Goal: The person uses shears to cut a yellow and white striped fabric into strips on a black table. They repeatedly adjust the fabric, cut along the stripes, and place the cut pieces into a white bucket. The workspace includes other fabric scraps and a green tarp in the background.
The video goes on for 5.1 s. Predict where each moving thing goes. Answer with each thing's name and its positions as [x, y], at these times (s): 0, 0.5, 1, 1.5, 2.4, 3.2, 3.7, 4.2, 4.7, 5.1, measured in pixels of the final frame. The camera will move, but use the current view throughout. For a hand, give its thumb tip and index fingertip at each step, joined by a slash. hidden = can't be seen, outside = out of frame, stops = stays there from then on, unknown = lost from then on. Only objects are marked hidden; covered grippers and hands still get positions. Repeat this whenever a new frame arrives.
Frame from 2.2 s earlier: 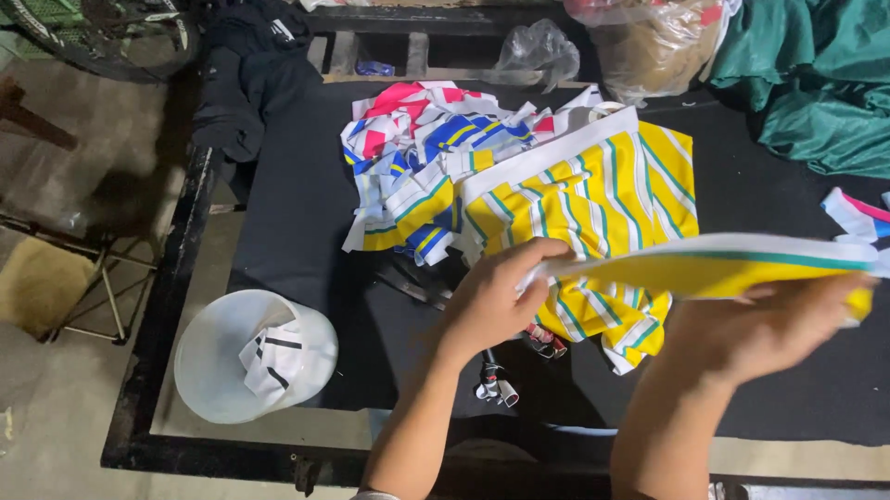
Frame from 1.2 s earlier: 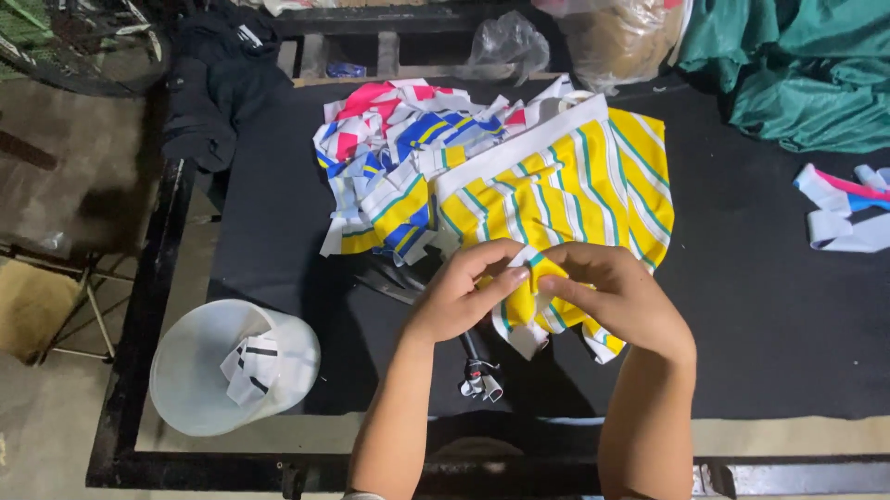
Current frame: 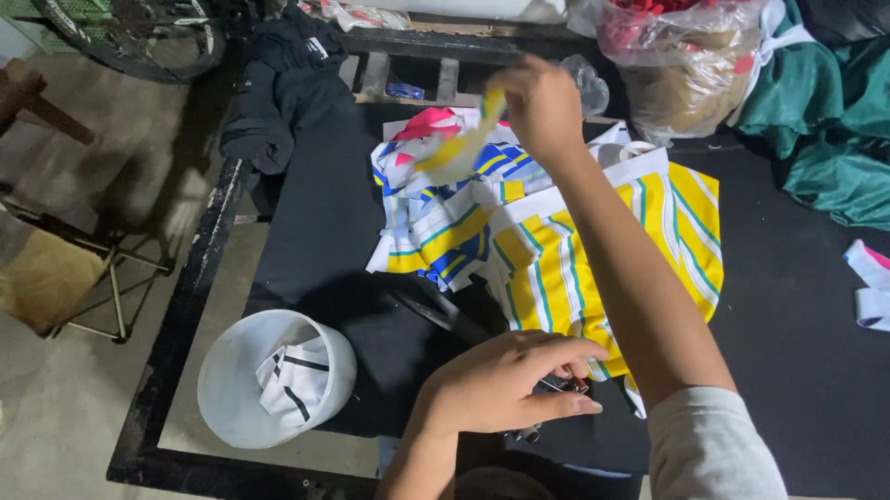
large yellow striped fabric: [598, 257] [598, 257] [598, 257] [615, 257] [606, 258] [576, 248] [589, 257] [573, 257] stops
left hand: [590, 410]/[604, 359] [597, 450]/[635, 462] [613, 388]/[639, 375] [574, 332]/[564, 288] [506, 278]/[483, 269] [405, 249]/[392, 247] [486, 271]/[444, 227] [530, 320]/[532, 285] [499, 299]/[514, 287] [518, 337]/[534, 308]
right hand: [519, 84]/[489, 84] [559, 198]/[567, 182] [639, 307]/[636, 291] [626, 329]/[623, 324] [596, 374]/[607, 349] [680, 332]/[691, 311] [671, 322]/[683, 350] [628, 319]/[627, 322] [641, 332]/[641, 319] [671, 334]/[677, 309]

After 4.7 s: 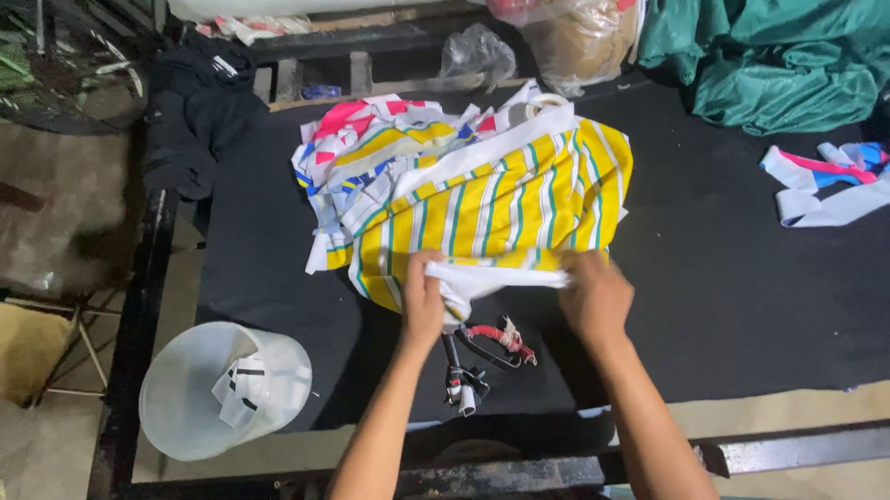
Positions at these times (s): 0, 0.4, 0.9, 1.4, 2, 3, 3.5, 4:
large yellow striped fabric: [494, 219] [491, 221] [489, 224] [501, 257] outside [466, 192] [481, 115] [457, 136]
left hand: [431, 274]/[441, 259] [456, 307]/[464, 275] [429, 289]/[430, 249] [405, 315]/[423, 277] unknown
right hand: [572, 279]/[568, 266] [596, 273]/[595, 248] [575, 280]/[578, 268] [602, 325]/[586, 298] outside [635, 218]/[624, 195] [660, 80]/[662, 81] [664, 114]/[662, 107]

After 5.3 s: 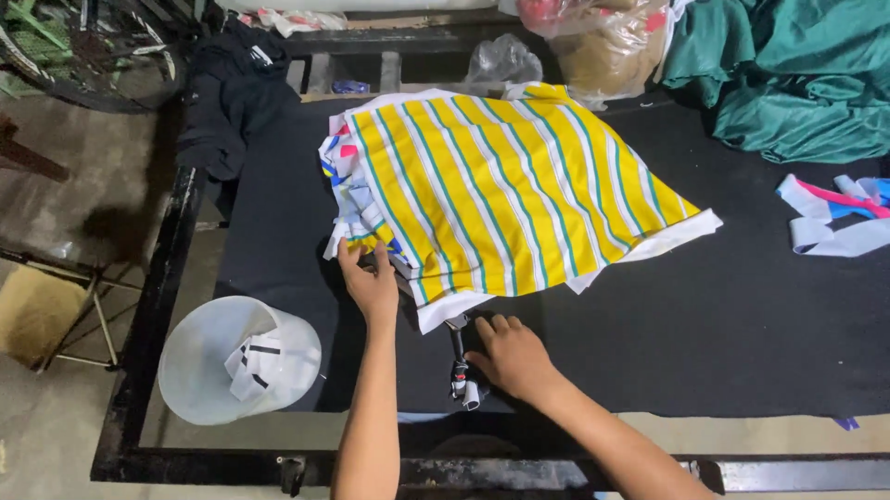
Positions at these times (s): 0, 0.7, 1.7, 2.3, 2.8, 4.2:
large yellow striped fabric: [512, 194] [512, 194] [503, 193] [504, 196] [508, 195] [584, 176]
large red-handled shears: [458, 326] [449, 340] [556, 234] [563, 238] [563, 237] [581, 259]
left hand: [378, 245]/[342, 241] [378, 257]/[390, 255] [437, 252]/[434, 280] [468, 248]/[452, 257] [442, 239]/[428, 246] [504, 157]/[498, 154]
right hand: [473, 355]/[480, 321] [483, 358]/[504, 359] [571, 276]/[586, 259] [557, 286]/[574, 270] [562, 300]/[582, 264] [582, 274]/[577, 268]

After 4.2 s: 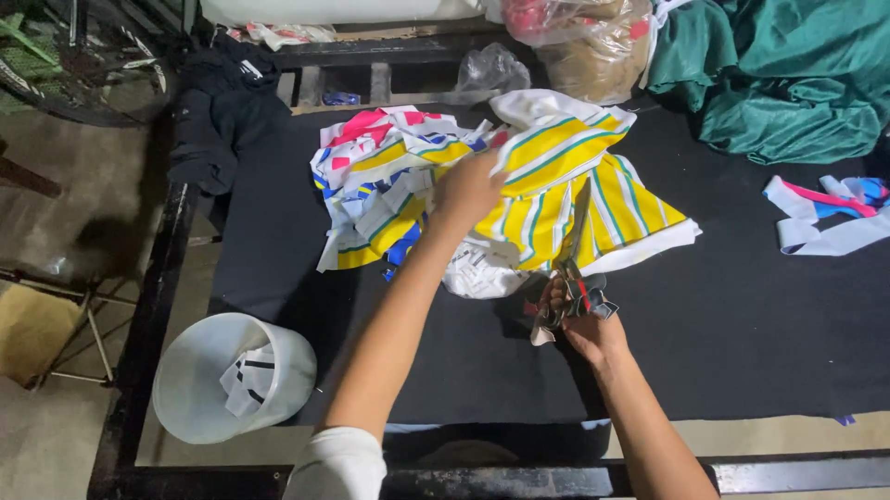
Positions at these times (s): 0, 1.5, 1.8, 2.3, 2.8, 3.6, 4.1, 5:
large yellow striped fabric: [573, 187] [551, 202] [557, 197] [567, 192] [519, 204] [521, 195] [527, 197] [530, 198]
large red-handled shears: [570, 271] [579, 270] [545, 275] stops
left hand: [493, 170]/[488, 168] [485, 268]/[480, 281] [505, 293]/[493, 303] [493, 286]/[484, 295] [453, 257]/[442, 265] [475, 261]/[468, 272] [450, 262]/[439, 244] [461, 258]/[461, 262]
right hand: [572, 286]/[567, 279] [561, 317]/[579, 282] [538, 273]/[548, 251] [459, 119]/[469, 124] [433, 127]/[444, 123] [422, 125]/[422, 123] [436, 125]/[446, 96] [424, 111]/[429, 114]

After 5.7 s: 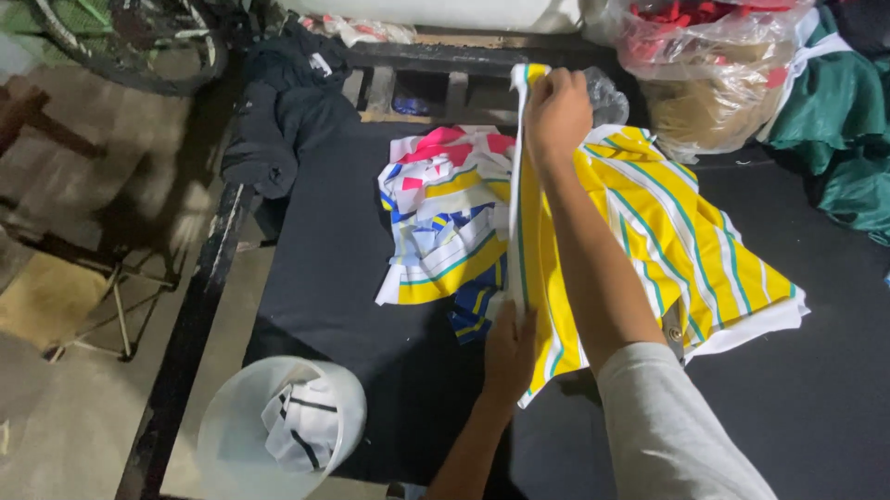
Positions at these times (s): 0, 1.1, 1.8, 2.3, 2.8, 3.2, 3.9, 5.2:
large yellow striped fabric: [633, 250] [627, 270] [634, 237] [615, 246] [626, 275] [627, 291] [634, 304] [631, 302]
large red-handled shears: [674, 333] [674, 333] [674, 333] [674, 333] [674, 333] [674, 333] [693, 393] [699, 403]
left hand: [540, 315]/[536, 313] [542, 311]/[528, 317] [547, 307]/[533, 306] [534, 319]/[523, 316] [546, 323]/[526, 340] [548, 339]/[525, 355] [535, 340]/[525, 342] [552, 357]/[537, 347]
right hand: [541, 88]/[540, 90] [641, 346]/[638, 320] [655, 340]/[662, 316] [642, 353]/[649, 321] [641, 349]/[644, 332] [637, 366]/[641, 348] [648, 382]/[654, 363] [661, 416]/[687, 375]

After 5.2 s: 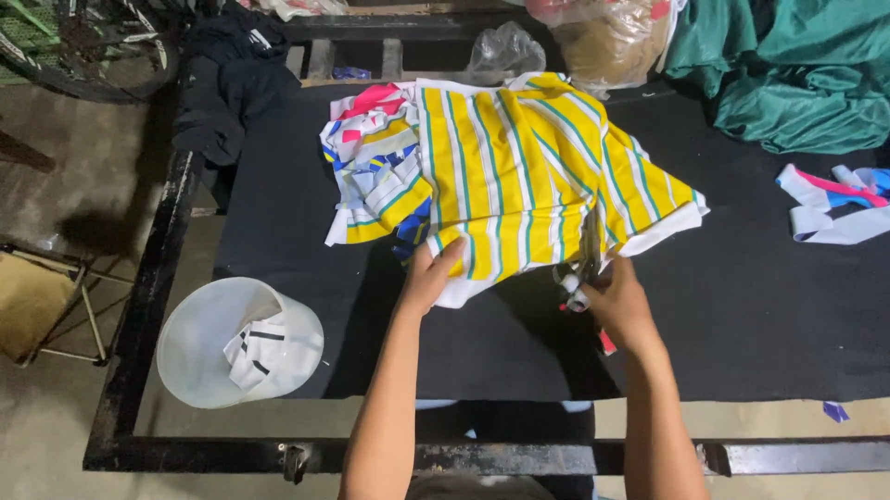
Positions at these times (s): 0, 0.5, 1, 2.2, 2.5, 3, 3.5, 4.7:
large red-handled shears: [591, 250] [583, 246] [584, 320] [524, 352] [520, 373] [510, 375] [499, 354] [489, 356]
left hand: [471, 236]/[465, 239] [473, 224]/[466, 238] [454, 234]/[462, 224] [483, 266]/[475, 218] [461, 237]/[459, 219] [464, 236]/[450, 214] [457, 237]/[448, 217] [449, 239]/[442, 214]
right hand: [578, 287]/[602, 255] [590, 255]/[587, 264] [626, 373]/[548, 350] [555, 438]/[504, 387] [546, 452]/[505, 411] [528, 446]/[496, 402] [507, 429]/[481, 385] [507, 412]/[479, 390]

